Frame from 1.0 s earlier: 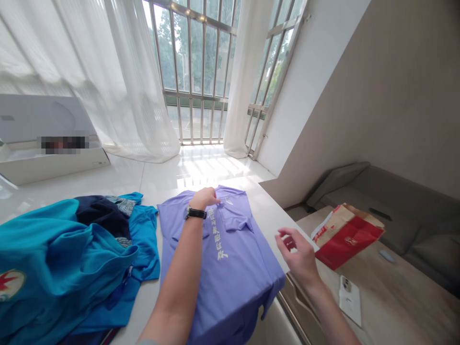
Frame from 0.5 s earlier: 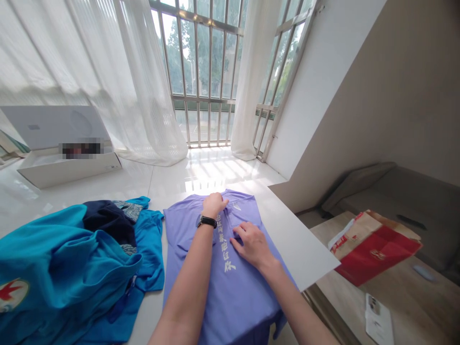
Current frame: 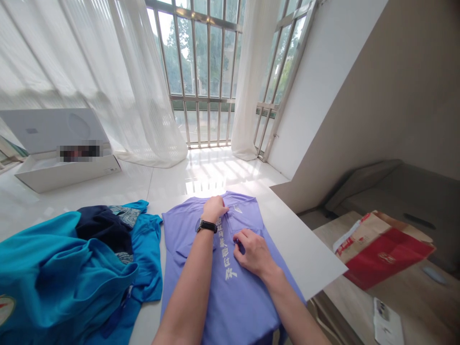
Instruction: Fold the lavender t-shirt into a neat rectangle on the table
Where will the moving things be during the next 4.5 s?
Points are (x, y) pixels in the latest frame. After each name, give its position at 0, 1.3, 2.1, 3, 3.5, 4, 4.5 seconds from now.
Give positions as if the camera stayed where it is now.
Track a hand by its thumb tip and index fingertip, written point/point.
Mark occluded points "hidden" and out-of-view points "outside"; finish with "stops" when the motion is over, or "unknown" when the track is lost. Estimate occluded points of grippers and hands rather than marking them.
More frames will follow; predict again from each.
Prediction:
lavender t-shirt: (226, 278) (226, 277) (228, 272) (227, 278) (226, 265) (233, 273) (228, 273)
left hand: (226, 209)/(224, 209) (221, 208)/(224, 206) (218, 207)/(220, 206) (255, 216)/(250, 204) (243, 202)/(239, 192) (240, 210)/(236, 198) (196, 315)/(189, 281)
right hand: (238, 245)/(234, 242) (253, 199)/(250, 200) (245, 195)/(249, 197) (274, 245)/(271, 235) (271, 227)/(260, 219) (266, 231)/(260, 223) (268, 268)/(260, 245)

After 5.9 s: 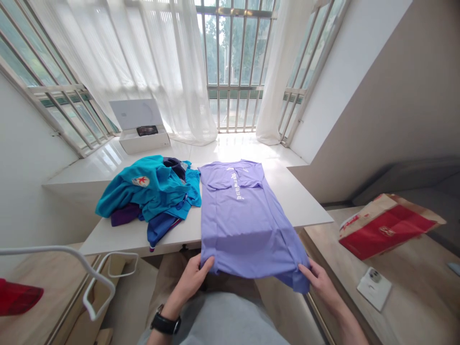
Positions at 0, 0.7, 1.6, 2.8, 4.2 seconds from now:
lavender t-shirt: (244, 220) (248, 252) (242, 208) (243, 205) (244, 193)
left hand: (215, 255)/(216, 260) outside (206, 203)/(208, 198) (214, 191)/(215, 189) (212, 180)/(213, 181)
right hand: (298, 260)/(293, 257) (350, 331)/(345, 328) (276, 198)/(276, 196) (257, 195)/(256, 191) (216, 181)/(216, 182)

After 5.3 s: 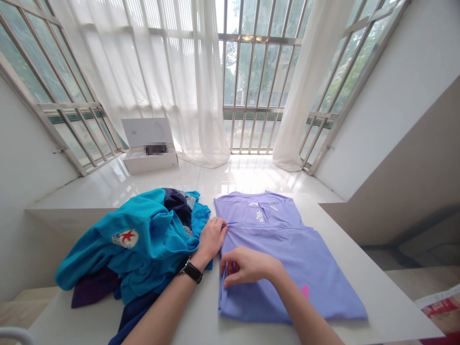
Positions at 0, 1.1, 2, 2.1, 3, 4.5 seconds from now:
lavender t-shirt: (277, 251) (275, 252) (272, 253) (272, 253) (267, 252) (270, 275)
left hand: (225, 227)/(227, 228) (225, 223)/(226, 225) (226, 226)/(226, 226) (223, 227)/(223, 225) (246, 257)/(247, 236) outside/(244, 326)
right hand: (225, 289)/(222, 278) (236, 232)/(234, 223) (239, 230)/(239, 230) (239, 229)/(240, 230) (282, 246)/(281, 231) outside/(339, 312)

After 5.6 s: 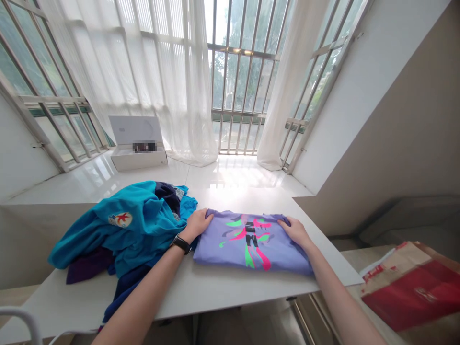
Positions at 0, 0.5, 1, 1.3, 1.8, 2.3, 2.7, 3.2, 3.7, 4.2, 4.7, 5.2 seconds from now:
lavender t-shirt: (250, 240) (250, 238) (251, 236) (245, 222) (240, 212) (233, 216) (227, 217) stops
left hand: (212, 214)/(208, 218) (210, 212)/(206, 212) (231, 241)/(233, 225) (230, 233)/(229, 218) (225, 232)/(227, 225) (237, 253)/(235, 233) (244, 262)/(240, 244) (253, 257)/(250, 246) (255, 256)/(252, 247) (253, 251)/(256, 249) (253, 251)/(251, 248) (251, 252)/(255, 248)
right hand: (280, 219)/(284, 225) (279, 217)/(282, 221) (259, 248)/(266, 233) (256, 224)/(257, 210) (238, 221)/(246, 209) (247, 210)/(251, 205) (246, 212)/(246, 208) (256, 252)/(254, 248) (258, 252)/(255, 254) (259, 254)/(256, 255) stops

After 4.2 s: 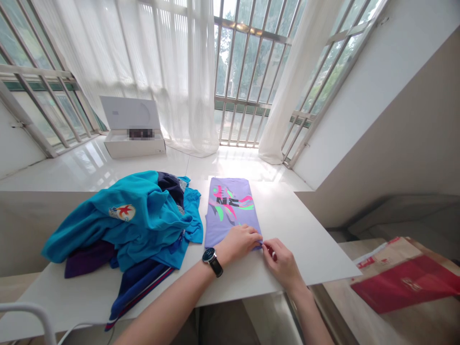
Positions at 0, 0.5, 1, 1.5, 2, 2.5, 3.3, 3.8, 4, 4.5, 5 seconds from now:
lavender t-shirt: (232, 211) (233, 211) (234, 212) (234, 214) (235, 214) (236, 215) (235, 212) (227, 202) (228, 202) stops
left hand: (260, 245)/(262, 243) (259, 245)/(257, 242) (257, 246)/(262, 242) (261, 244)/(256, 244) (260, 241)/(255, 245) (234, 233)/(238, 235) (236, 246)/(237, 226) (233, 229)/(232, 210) (234, 236)/(232, 213) (213, 230)/(216, 229) (220, 208)/(222, 208)
right hand: (265, 248)/(262, 248) (265, 248)/(263, 249) (266, 248)/(264, 251) (261, 250)/(264, 243) (262, 248)/(260, 241) (271, 260)/(265, 257) (243, 239)/(243, 227) (221, 216)/(222, 202) (223, 217)/(223, 204) (227, 208)/(225, 206) (226, 221)/(222, 218)

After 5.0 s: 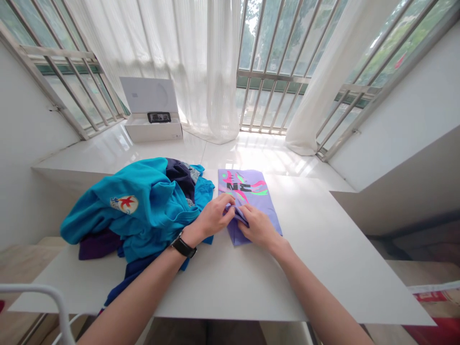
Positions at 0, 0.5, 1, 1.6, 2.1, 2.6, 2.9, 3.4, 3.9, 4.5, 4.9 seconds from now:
lavender t-shirt: (247, 202) (246, 205) (245, 201) (245, 200) (242, 201) (241, 203) (247, 210) (279, 256) (285, 243) (267, 243) (259, 226)
left hand: (234, 207)/(236, 207) (242, 248)/(240, 244) (239, 222)/(241, 225) (220, 197)/(223, 188) (247, 229)/(248, 211) (247, 238)/(247, 217) (254, 247)/(249, 234) (256, 259)/(251, 249) (247, 229)/(248, 223) (230, 209)/(234, 199) (241, 215)/(242, 205)
right hand: (240, 221)/(236, 217) (253, 199)/(259, 207) (257, 198)/(261, 206) (234, 226)/(229, 218) (253, 205)/(250, 197) (247, 220)/(247, 203) (251, 237)/(253, 216) (233, 286)/(247, 263) (272, 254)/(275, 234) (248, 220)/(251, 214) (237, 206)/(239, 191)

